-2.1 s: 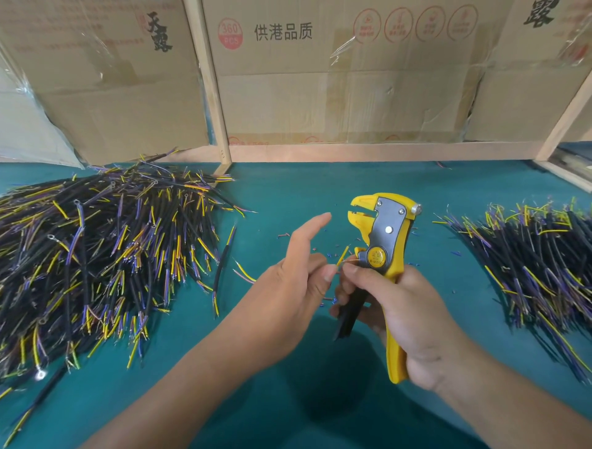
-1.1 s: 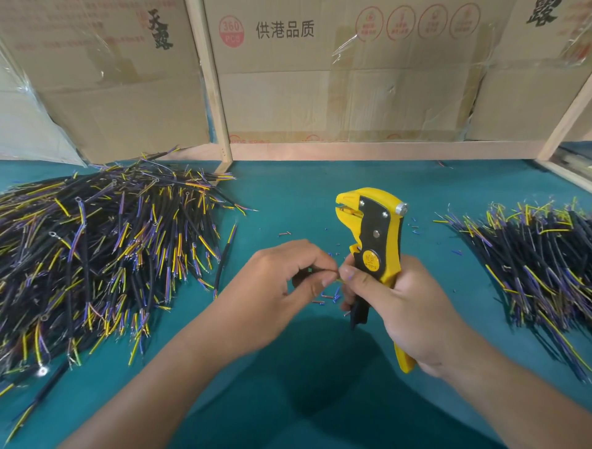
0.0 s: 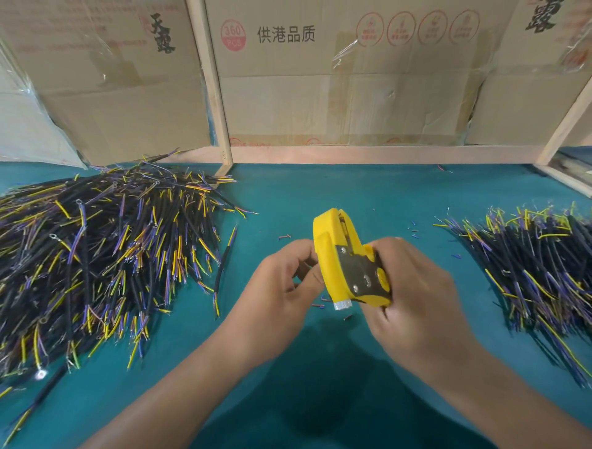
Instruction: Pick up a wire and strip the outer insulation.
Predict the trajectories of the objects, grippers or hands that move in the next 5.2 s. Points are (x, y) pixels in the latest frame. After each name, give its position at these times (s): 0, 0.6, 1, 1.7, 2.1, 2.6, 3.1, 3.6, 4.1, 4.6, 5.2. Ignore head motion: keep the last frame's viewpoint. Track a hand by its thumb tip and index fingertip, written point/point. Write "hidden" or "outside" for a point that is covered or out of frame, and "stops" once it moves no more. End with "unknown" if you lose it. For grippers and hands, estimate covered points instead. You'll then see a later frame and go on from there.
yellow and black wire stripper: (354, 268) (380, 256) (370, 262) (348, 290) (357, 283) (368, 269) (373, 264) (378, 261) (380, 261) (383, 253) (397, 246)
short black multi-core wire: (300, 275) (289, 266) (294, 285) (314, 297) (321, 289) (331, 274) (336, 269) (340, 264) (343, 268) (346, 256) (347, 245)
left hand: (325, 273)/(342, 273) (321, 250)/(327, 254) (311, 248)/(320, 237) (315, 245)/(307, 238) (291, 228)/(293, 241) (297, 225)/(292, 250) (279, 242)/(284, 248) (276, 236)/(284, 244) (269, 234)/(281, 246) (265, 229)/(282, 240) (270, 230)/(290, 241)
right hand: (362, 282)/(369, 272) (341, 267)/(346, 271) (338, 276)/(321, 277) (307, 308)/(309, 318) (305, 301)/(313, 310) (337, 289)/(330, 283) (331, 270)/(336, 273) (348, 276)/(340, 280) (348, 279)/(342, 287) (349, 259)/(347, 266) (357, 262)/(355, 255)

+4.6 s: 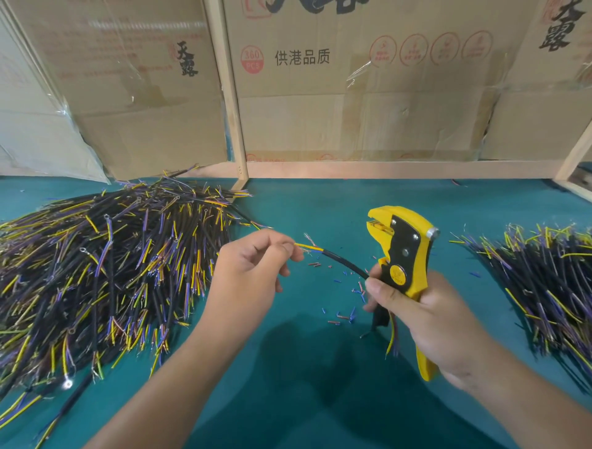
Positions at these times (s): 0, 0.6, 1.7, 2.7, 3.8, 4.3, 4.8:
yellow and black wire stripper: (401, 273) (416, 267) (403, 300) (381, 286) (375, 285) stops
short black multi-core wire: (364, 275) (366, 265) (377, 290) hidden hidden hidden hidden
short black multi-core wire: (241, 282) (241, 282) (241, 282) (241, 282) (284, 244) (302, 259) (295, 269)
left hand: (285, 247)/(301, 258) (289, 248)/(308, 259) (398, 253)/(380, 264) (239, 255)/(235, 264) (295, 248)/(274, 275) (314, 245)/(328, 252) (311, 251)/(332, 237)
right hand: (367, 278)/(365, 285) (375, 282)/(373, 275) (368, 280)/(368, 303) (365, 278)/(342, 297) (364, 277)/(340, 295) (362, 278)/(339, 294) (363, 279)/(340, 299)

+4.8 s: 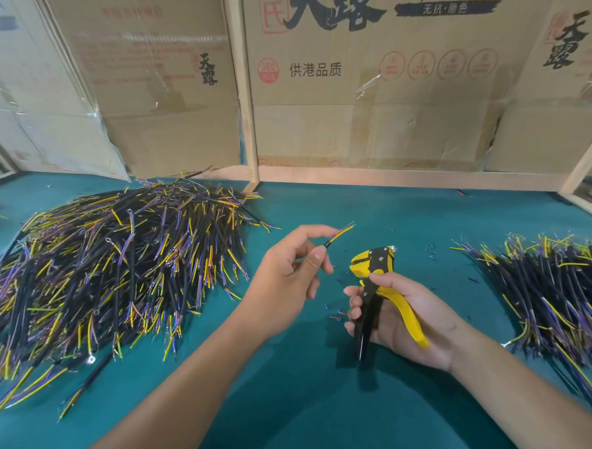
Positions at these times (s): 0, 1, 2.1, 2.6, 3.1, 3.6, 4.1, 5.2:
yellow and black wire stripper: (375, 283) (376, 286) (384, 285) (393, 276) (381, 281) (379, 283) (379, 283) (372, 300)
short black multi-core wire: (301, 262) (295, 248) (308, 255) (292, 254) (294, 265) (295, 284) (298, 272) (285, 278)
left hand: (316, 248)/(336, 235) (301, 243)/(319, 239) (318, 251)/(327, 245) (311, 234)/(322, 243) (305, 235)/(319, 236) (320, 242)/(311, 236) (310, 235)/(298, 255) (318, 251)/(311, 260)
right hand: (364, 277)/(342, 295) (354, 319)/(343, 311) (344, 294)/(363, 318) (350, 277)/(382, 310) (345, 291)/(356, 312) (344, 293)/(355, 316) (344, 294)/(354, 314) (342, 319)/(347, 331)

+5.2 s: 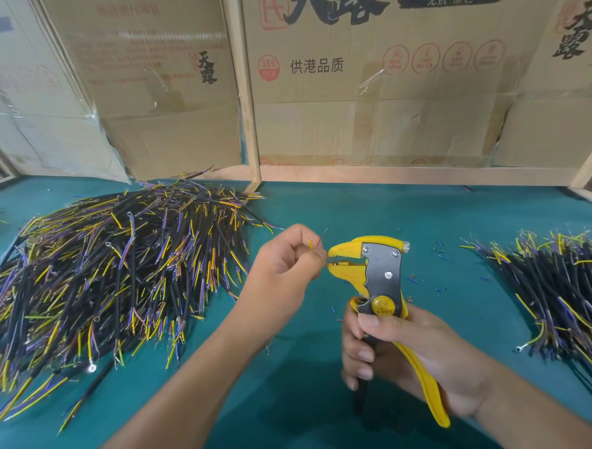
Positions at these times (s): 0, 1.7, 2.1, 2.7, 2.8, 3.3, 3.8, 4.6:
yellow and black wire stripper: (383, 304) (396, 277) (394, 279) (392, 283) (390, 283) (387, 282) (385, 279) (381, 281)
short black multi-core wire: (291, 282) (307, 281) hidden hidden hidden hidden hidden hidden
left hand: (324, 253)/(318, 262) (321, 237)/(328, 267) unknown
right hand: (353, 325)/(357, 337) (371, 278)/(350, 290) unknown

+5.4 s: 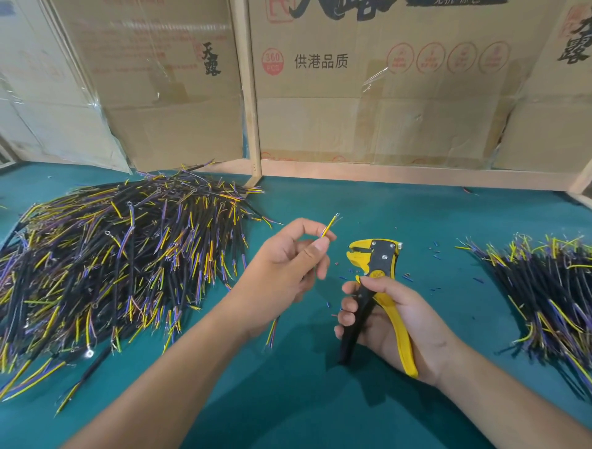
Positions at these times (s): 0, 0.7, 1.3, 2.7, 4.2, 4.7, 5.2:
yellow and black wire stripper: (376, 277) (376, 278) (376, 278) (376, 277) (372, 302) (376, 292) (388, 280)
short black multi-core wire: (301, 270) (297, 273) (294, 261) (294, 263) (291, 270) (291, 267) (285, 261)
left hand: (323, 237)/(329, 245) (329, 249)/(307, 265) (323, 242)/(330, 237) (308, 236)/(289, 267) (315, 245)/(286, 271) (313, 240)/(283, 270) (316, 246)/(275, 263)
right hand: (355, 280)/(340, 293) (354, 280)/(341, 294) (354, 280)/(341, 294) (355, 281)/(342, 294) (342, 305)/(344, 340) (352, 288)/(360, 331) (363, 277)/(355, 313)

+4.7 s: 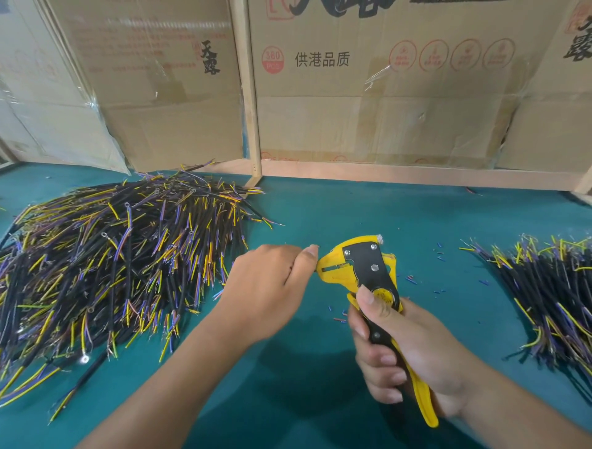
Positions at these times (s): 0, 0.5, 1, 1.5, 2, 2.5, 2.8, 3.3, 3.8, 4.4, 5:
yellow and black wire stripper: (380, 296) (392, 284) (380, 295) (378, 305) (383, 307) (401, 284) (397, 280) (386, 287) (387, 285) (393, 285) (395, 284)
short black multi-core wire: (291, 270) (285, 264) (293, 272) (298, 278) (300, 280) (294, 273) (291, 272) (290, 270) (295, 270) (322, 292) (323, 295)
left hand: (314, 243)/(284, 272) (318, 249)/(275, 266) (318, 275)/(278, 276) (320, 283)/(284, 280) (325, 287)/(290, 281) (313, 285)/(282, 280) (306, 267)/(276, 276) (323, 268)/(273, 274) (319, 280)/(282, 273) (338, 299)/(307, 294) (359, 291)/(311, 302)
right hand: (355, 292)/(363, 336) (366, 280)/(358, 318) (355, 301)/(339, 324) (361, 313)/(339, 337) (357, 309)/(341, 346) (377, 278)/(362, 317) (373, 273)/(348, 307) (361, 284)/(332, 309) (358, 289)/(334, 302) (356, 293)/(354, 304) (361, 292)/(355, 303)

